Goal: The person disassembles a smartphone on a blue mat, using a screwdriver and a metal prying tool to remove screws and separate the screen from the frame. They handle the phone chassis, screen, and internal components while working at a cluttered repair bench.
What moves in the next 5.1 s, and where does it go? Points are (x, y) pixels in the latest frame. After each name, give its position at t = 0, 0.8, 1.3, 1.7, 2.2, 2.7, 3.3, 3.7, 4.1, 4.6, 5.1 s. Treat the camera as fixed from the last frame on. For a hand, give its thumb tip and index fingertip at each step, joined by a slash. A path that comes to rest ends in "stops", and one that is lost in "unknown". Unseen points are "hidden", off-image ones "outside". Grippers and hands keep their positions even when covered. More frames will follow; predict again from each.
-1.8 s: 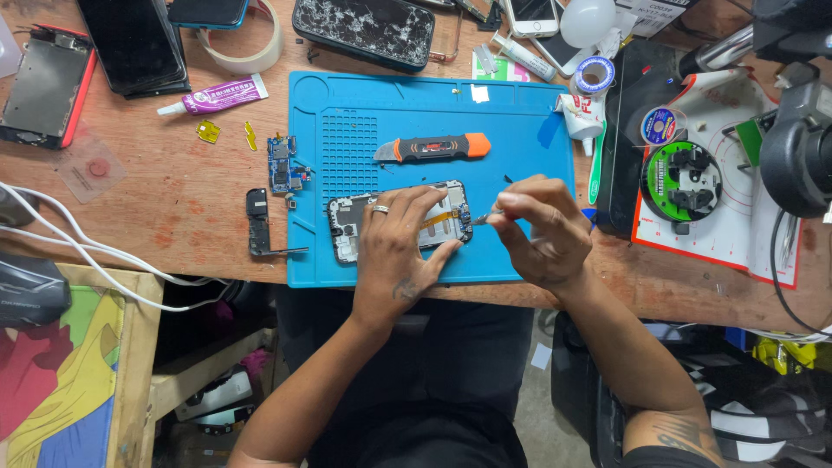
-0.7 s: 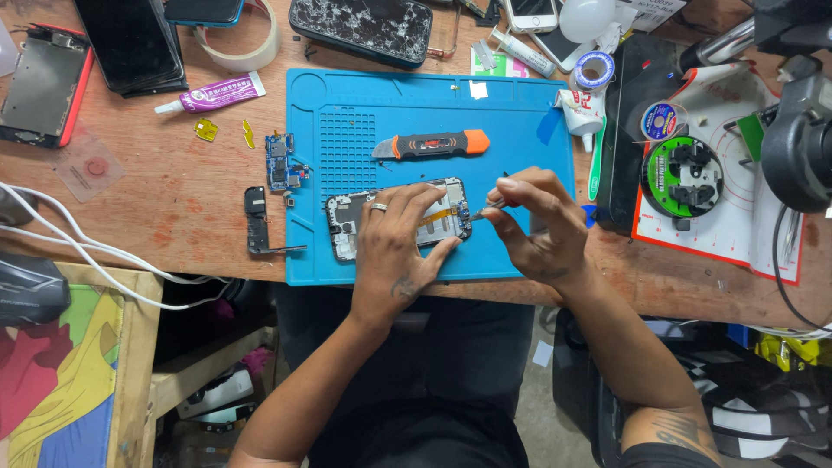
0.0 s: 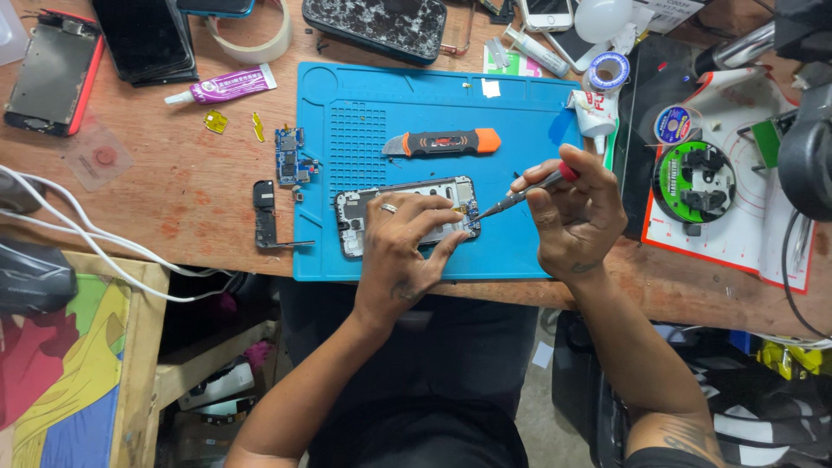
red-capped precision screwdriver: (526, 192) (534, 185) (531, 183) (550, 177) (504, 190) (494, 194) (492, 186) (492, 186) (486, 198) stops
left hand: (467, 239)/(459, 221) (414, 174)/(408, 170) unknown
right hand: (530, 194)/(564, 150) (546, 184)/(585, 148) (539, 182)/(576, 143) (558, 165)/(580, 127) (490, 200)/(486, 186) (470, 203)/(481, 194) (457, 200)/(479, 192) (460, 203)/(486, 195) (455, 218)/(477, 205) (468, 208)/(469, 194) (478, 209)/(462, 192)

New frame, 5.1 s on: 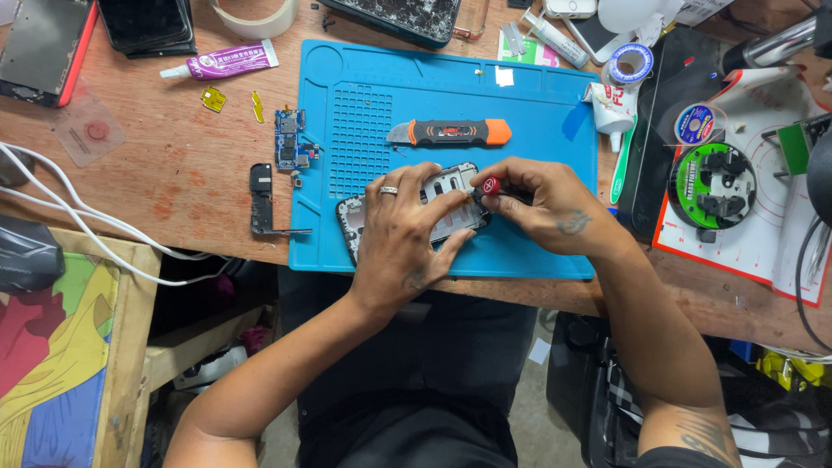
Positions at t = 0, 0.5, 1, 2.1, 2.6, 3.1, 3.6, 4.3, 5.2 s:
left hand: (470, 236)/(465, 192) (467, 210)/(464, 200) (472, 208)/(465, 201) (464, 200)/(456, 197) (468, 201)/(458, 199) (466, 203)/(456, 206) (464, 199)/(452, 201) (469, 208)/(464, 199) (467, 198)/(463, 187)
right hand: (489, 203)/(473, 183) (488, 199)/(472, 180) (484, 196)/(474, 176) (485, 201)/(476, 177) (473, 208)/(475, 180) (477, 209)/(474, 182) (484, 206)/(475, 184) (486, 199)/(477, 180) (488, 200)/(475, 178)

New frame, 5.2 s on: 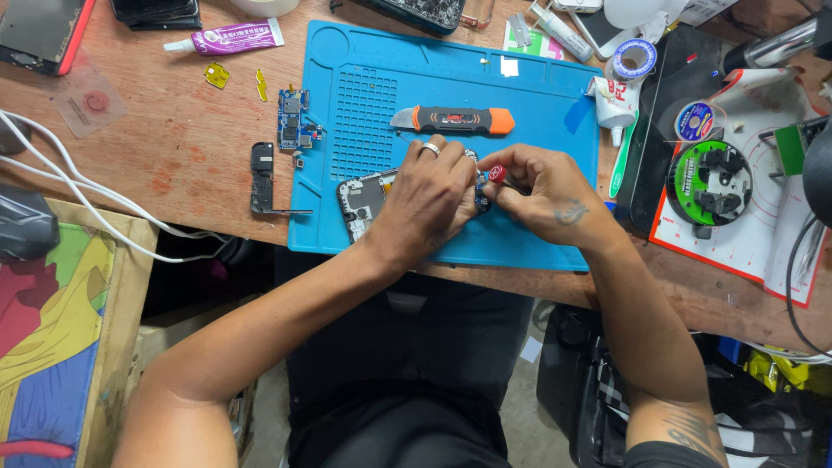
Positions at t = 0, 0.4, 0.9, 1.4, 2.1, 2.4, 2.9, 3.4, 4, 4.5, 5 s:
red-capped precision screwdriver: (504, 178) (507, 177) (497, 185) (478, 195) (512, 180) (498, 190) (499, 179) (497, 181) (496, 177) (506, 172) (508, 167)
left hand: (470, 188)/(466, 176) (469, 188)/(464, 179) (463, 199)/(454, 196) (458, 197)/(452, 196) (458, 197)/(454, 193) (461, 200)/(457, 190) (463, 199)/(460, 189) (466, 198)/(462, 189) (465, 201)/(462, 191) (471, 197)/(462, 194) (473, 212)/(461, 212)
right hand: (492, 191)/(479, 169) (488, 186)/(484, 169) (475, 187)/(486, 178) (468, 203)/(487, 197) (491, 188)/(486, 172) (485, 206)/(480, 179) (487, 192)/(486, 181) (483, 188)/(482, 180) (486, 188)/(484, 181) (492, 185)/(496, 177) (490, 181)/(495, 171)

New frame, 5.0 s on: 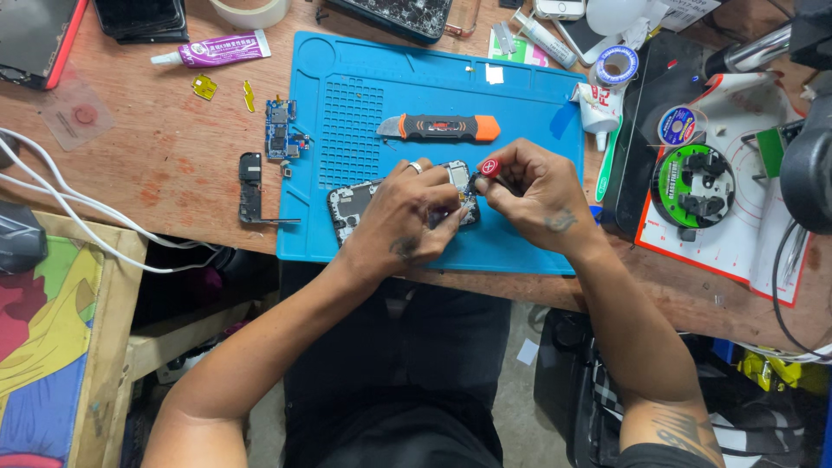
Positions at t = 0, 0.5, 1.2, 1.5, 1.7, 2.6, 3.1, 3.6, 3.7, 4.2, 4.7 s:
red-capped precision screwdriver: (497, 172) (516, 159) (511, 173) (511, 176) (512, 182) (509, 176) (529, 171) (523, 175) (521, 173) (514, 169) (517, 167)
small charging-port circuit board: (473, 190) (488, 176) (478, 185) (476, 186) (474, 186) (472, 185) (326, 179) (335, 197) (335, 198) (320, 195) (306, 100)
left hand: (462, 215)/(450, 216) (464, 219)/(451, 213) (468, 201)/(462, 190) (459, 192)/(457, 181) (454, 193)/(454, 182) (461, 201)/(454, 177) (321, 184)/(315, 165) (326, 205)/(317, 189) (326, 206)/(318, 191) (309, 192)/(303, 190) (305, 75)/(304, 69)
right hand: (479, 185)/(484, 175) (496, 174)/(494, 161) (493, 192)/(489, 175) (491, 197)/(487, 177) (491, 199)/(489, 184) (487, 195)/(489, 178) (502, 181)/(503, 173) (499, 184)/(499, 178) (497, 182)/(498, 176) (495, 178)/(492, 170) (496, 176)/(494, 166)

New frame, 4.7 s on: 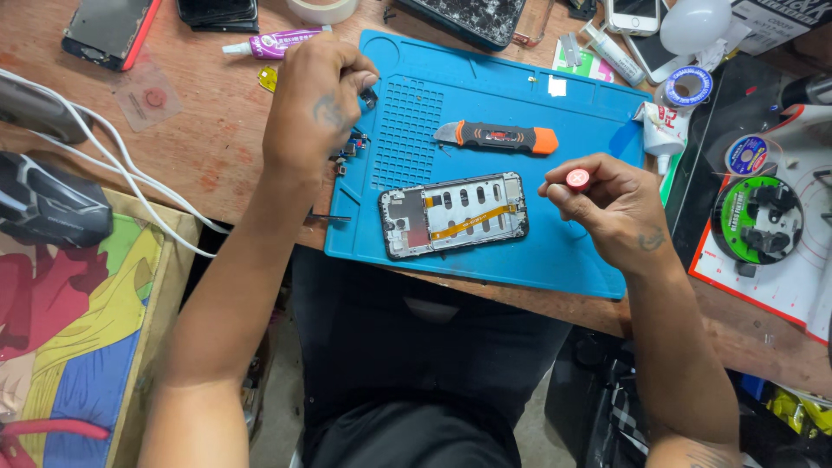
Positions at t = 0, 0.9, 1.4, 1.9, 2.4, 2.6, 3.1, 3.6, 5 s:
red-capped precision screwdriver: (578, 182) (578, 180) (551, 199) (545, 200) (540, 204) stops
left hand: (371, 72)/(370, 65) (438, 132)/(442, 129) (431, 237)/(437, 230) (430, 238)/(436, 236) (444, 232)/(444, 225) (436, 229)/(444, 223) (439, 223)/(442, 224) (436, 232)/(450, 221) (456, 212)/(445, 213)
right hand: (554, 190)/(552, 179) (554, 186)/(554, 173) (530, 208)/(529, 184) (522, 216)/(523, 187) (515, 241)/(512, 189) stops

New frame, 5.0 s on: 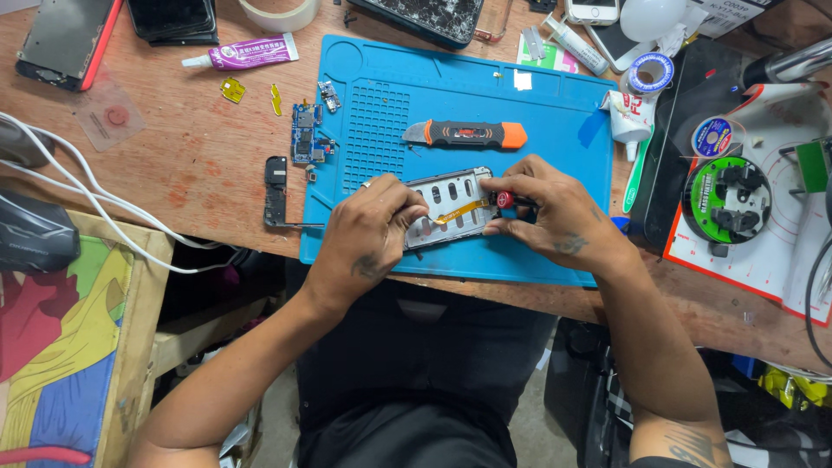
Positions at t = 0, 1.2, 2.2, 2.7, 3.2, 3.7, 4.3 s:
left hand: (423, 210)/(413, 212) (438, 217)/(426, 213) (436, 200)/(429, 204) (427, 195)/(426, 200) (430, 189)/(427, 197) (449, 236)/(453, 196) (450, 208)/(453, 213)

